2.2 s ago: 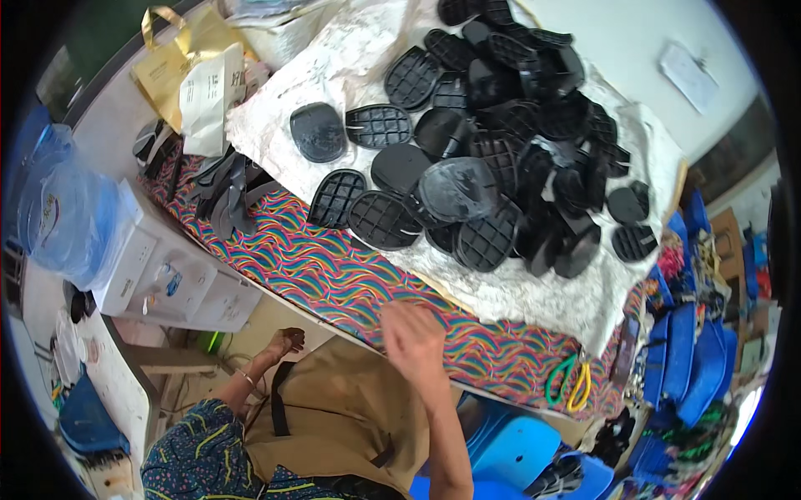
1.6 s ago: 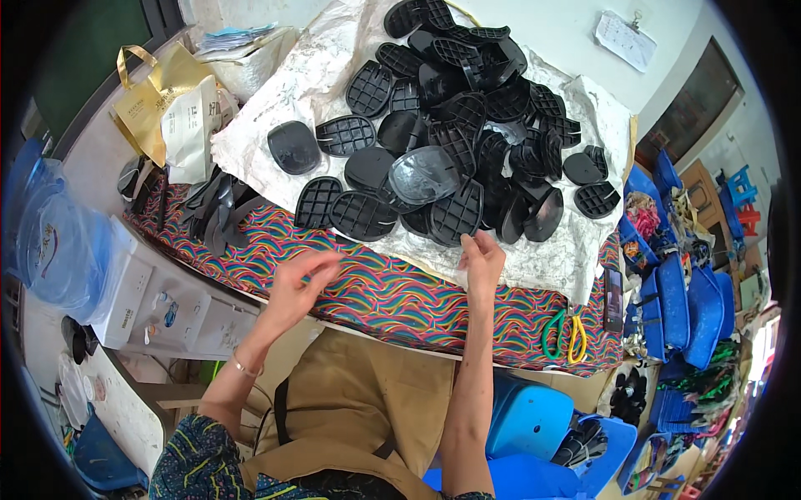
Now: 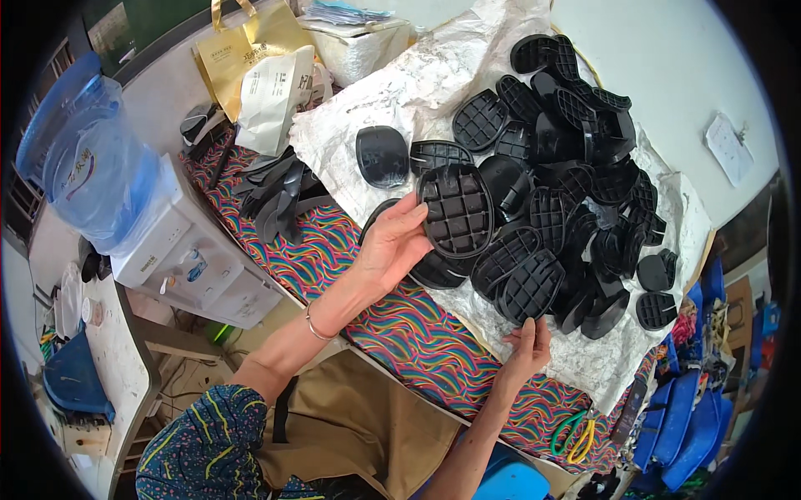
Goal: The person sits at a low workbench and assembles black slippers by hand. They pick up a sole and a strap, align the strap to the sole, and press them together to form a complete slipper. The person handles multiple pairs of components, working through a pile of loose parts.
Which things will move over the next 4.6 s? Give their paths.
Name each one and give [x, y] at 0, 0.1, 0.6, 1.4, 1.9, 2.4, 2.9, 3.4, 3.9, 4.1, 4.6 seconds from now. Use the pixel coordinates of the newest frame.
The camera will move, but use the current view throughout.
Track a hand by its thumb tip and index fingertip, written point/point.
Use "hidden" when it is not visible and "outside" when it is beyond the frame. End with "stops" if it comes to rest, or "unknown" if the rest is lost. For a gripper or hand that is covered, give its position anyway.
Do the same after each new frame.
large black grid-patterned sole: [456, 210] [457, 214] [463, 231] [456, 235] [447, 239] [440, 243] [433, 241] [425, 242] [407, 245] [399, 244] [386, 233]
black grid-patterned sole: [503, 259] [503, 259] [503, 259] [499, 270] [496, 271] [494, 271] [492, 271] [481, 265] [472, 272] [466, 269] [456, 267]
left hand: [427, 203]/[448, 187] [424, 204]/[448, 188] [426, 217]/[452, 202] [423, 219]/[448, 205] [414, 227]/[436, 209] [410, 230]/[431, 213] [406, 226]/[428, 213] [402, 221]/[421, 210] [394, 222]/[412, 209] [388, 222]/[405, 208] [383, 212]/[393, 198]
right hand: [532, 322]/[537, 311] [532, 322]/[539, 311] [535, 322]/[549, 313] [472, 317]/[487, 300] [471, 315]/[481, 297] [475, 315]/[481, 298] [475, 316]/[481, 299] [476, 314]/[480, 298] [478, 314]/[482, 299] [477, 314]/[481, 298] [481, 321]/[478, 304]

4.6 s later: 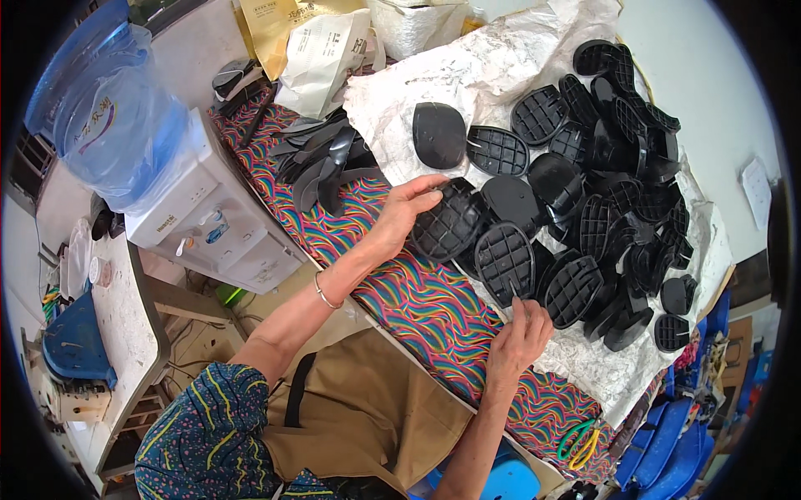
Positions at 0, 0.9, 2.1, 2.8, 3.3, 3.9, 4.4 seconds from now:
large black grid-patterned sole: [448, 220] hidden [403, 193] stops
black grid-patterned sole: [504, 262] [517, 285] stops
stained white sheet: [548, 215] [548, 215] [555, 190] [540, 181] [551, 188] stops
tied bundle of grey-black straps: [318, 160] [318, 160] [362, 128] [282, 84] [302, 103] [330, 165] [342, 214]
shiny blue strip with white string: hidden hidden hidden [315, 47] [370, 84] [352, 90] [378, 130]
left hand: [439, 195]/[449, 181] [472, 246]/[479, 202] [389, 117]/[386, 78] [275, 45]/[285, 39] [318, 66]/[325, 53] [316, 112]/[343, 110] [337, 152]/[359, 155]
right hand: [518, 319]/[519, 303] [353, 130]/[349, 96] [486, 187]/[490, 188] [459, 199]/[467, 174] [374, 202]/[372, 184] [351, 177]/[375, 160] [395, 158]/[419, 134]

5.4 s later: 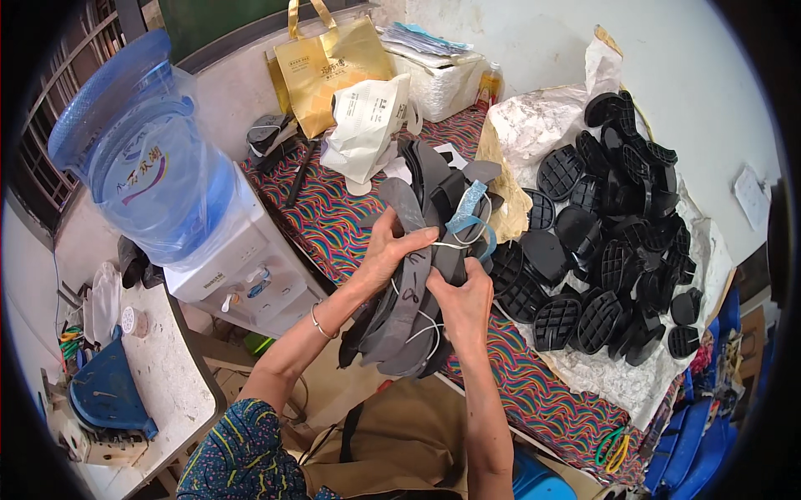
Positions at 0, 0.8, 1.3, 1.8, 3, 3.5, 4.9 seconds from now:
tied bundle of grey-black straps: [416, 265] [414, 269] [416, 241] [404, 235] [403, 256] [403, 256] [409, 303]
shiny blue strip with white string: [471, 212] [486, 227] [474, 257] hidden hidden hidden [486, 251]
left hand: [436, 233]/[419, 215] [393, 215]/[405, 194] [399, 231]/[402, 179] [411, 203]/[387, 153] [401, 249]/[409, 193] [408, 241]/[408, 190] [394, 278]/[407, 287]
right hand: [432, 271]/[448, 273] [464, 258]/[452, 243] [451, 221]/[440, 209] [439, 236]/[432, 226] [438, 259]/[439, 252] [415, 265]/[455, 247] [492, 320]/[514, 287]

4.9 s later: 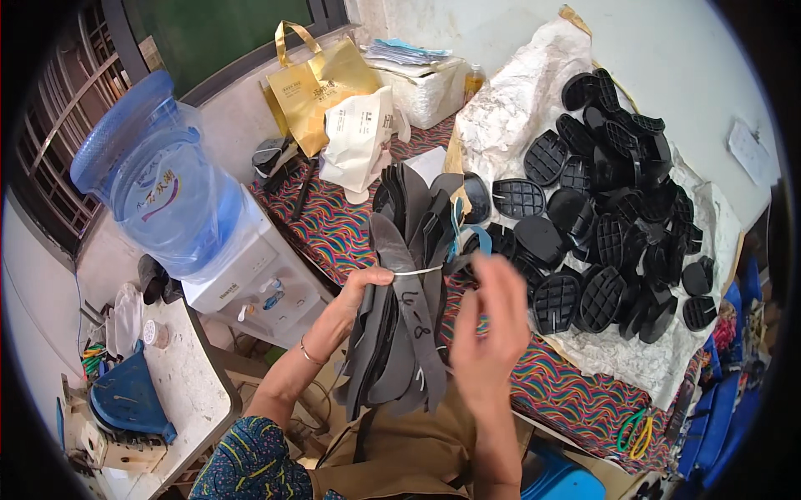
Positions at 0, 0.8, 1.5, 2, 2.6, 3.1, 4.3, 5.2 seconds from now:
tied bundle of grey-black straps: [403, 294] [333, 337] [335, 343] [331, 342] [332, 342] [335, 343] [387, 303] [406, 301]
shiny blue strip with white string: [472, 237] [462, 239] [388, 179] [388, 179] [390, 181] [385, 176] [390, 188] [390, 188]
left hand: [386, 271]/[401, 280] [299, 318]/[361, 306] [304, 324]/[369, 321] [304, 331]/[364, 322] [307, 322]/[365, 320] [307, 328]/[365, 322] [372, 293]/[395, 291] [365, 273]/[440, 269]
right hand: [470, 294]/[483, 256] [469, 236]/[456, 233] [415, 222]/[404, 202] [421, 176]/[419, 176] [421, 193]/[422, 193] [419, 145]/[417, 147] [408, 351]/[428, 319] [432, 347]/[455, 290]

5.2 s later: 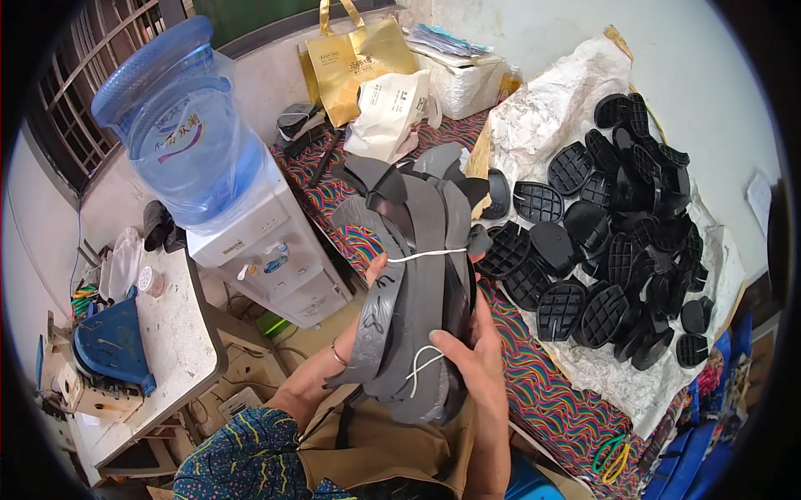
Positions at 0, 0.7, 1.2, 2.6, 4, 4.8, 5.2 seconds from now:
tied bundle of grey-black straps: [416, 281] [426, 268] [442, 273] [441, 284] [443, 284] [446, 289] [438, 288]
left hand: [379, 246]/[452, 256] [430, 293]/[420, 264] [450, 297]/[435, 255] [438, 265]/[440, 259] [449, 288]/[434, 242] [450, 289]/[440, 242] [448, 275]/[435, 250]
right hand: [436, 332]/[466, 279] [434, 311]/[468, 281] [451, 305]/[451, 294] [455, 305]/[447, 301] [454, 322]/[482, 299] [488, 288]/[495, 277] [458, 281]/[480, 274]

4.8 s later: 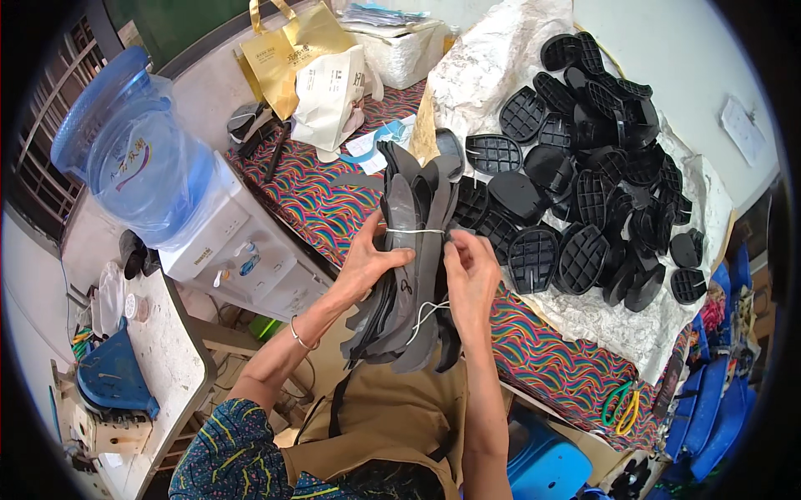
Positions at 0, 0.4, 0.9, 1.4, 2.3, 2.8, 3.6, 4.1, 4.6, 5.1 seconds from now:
single dark grey strap: hidden hidden hidden hidden hidden hidden hidden [437, 252] [423, 361] [592, 349]
left hand: [411, 255]/[396, 210] [408, 242]/[394, 219] [389, 236]/[378, 217] [371, 229]/[366, 206] [397, 234]/[381, 205] [402, 236]/[386, 204] [427, 247]/[405, 215] [418, 247]/[402, 222] [412, 225]/[400, 213] [408, 227]/[400, 211]
right hand: [451, 248]/[458, 236] [419, 245]/[442, 235] [406, 255]/[423, 244] [394, 244]/[411, 234] [405, 247]/[421, 237] [407, 250]/[425, 239] [436, 255]/[448, 252] [435, 294]/[438, 288] [438, 388]/[442, 391] [591, 358]/[589, 365]

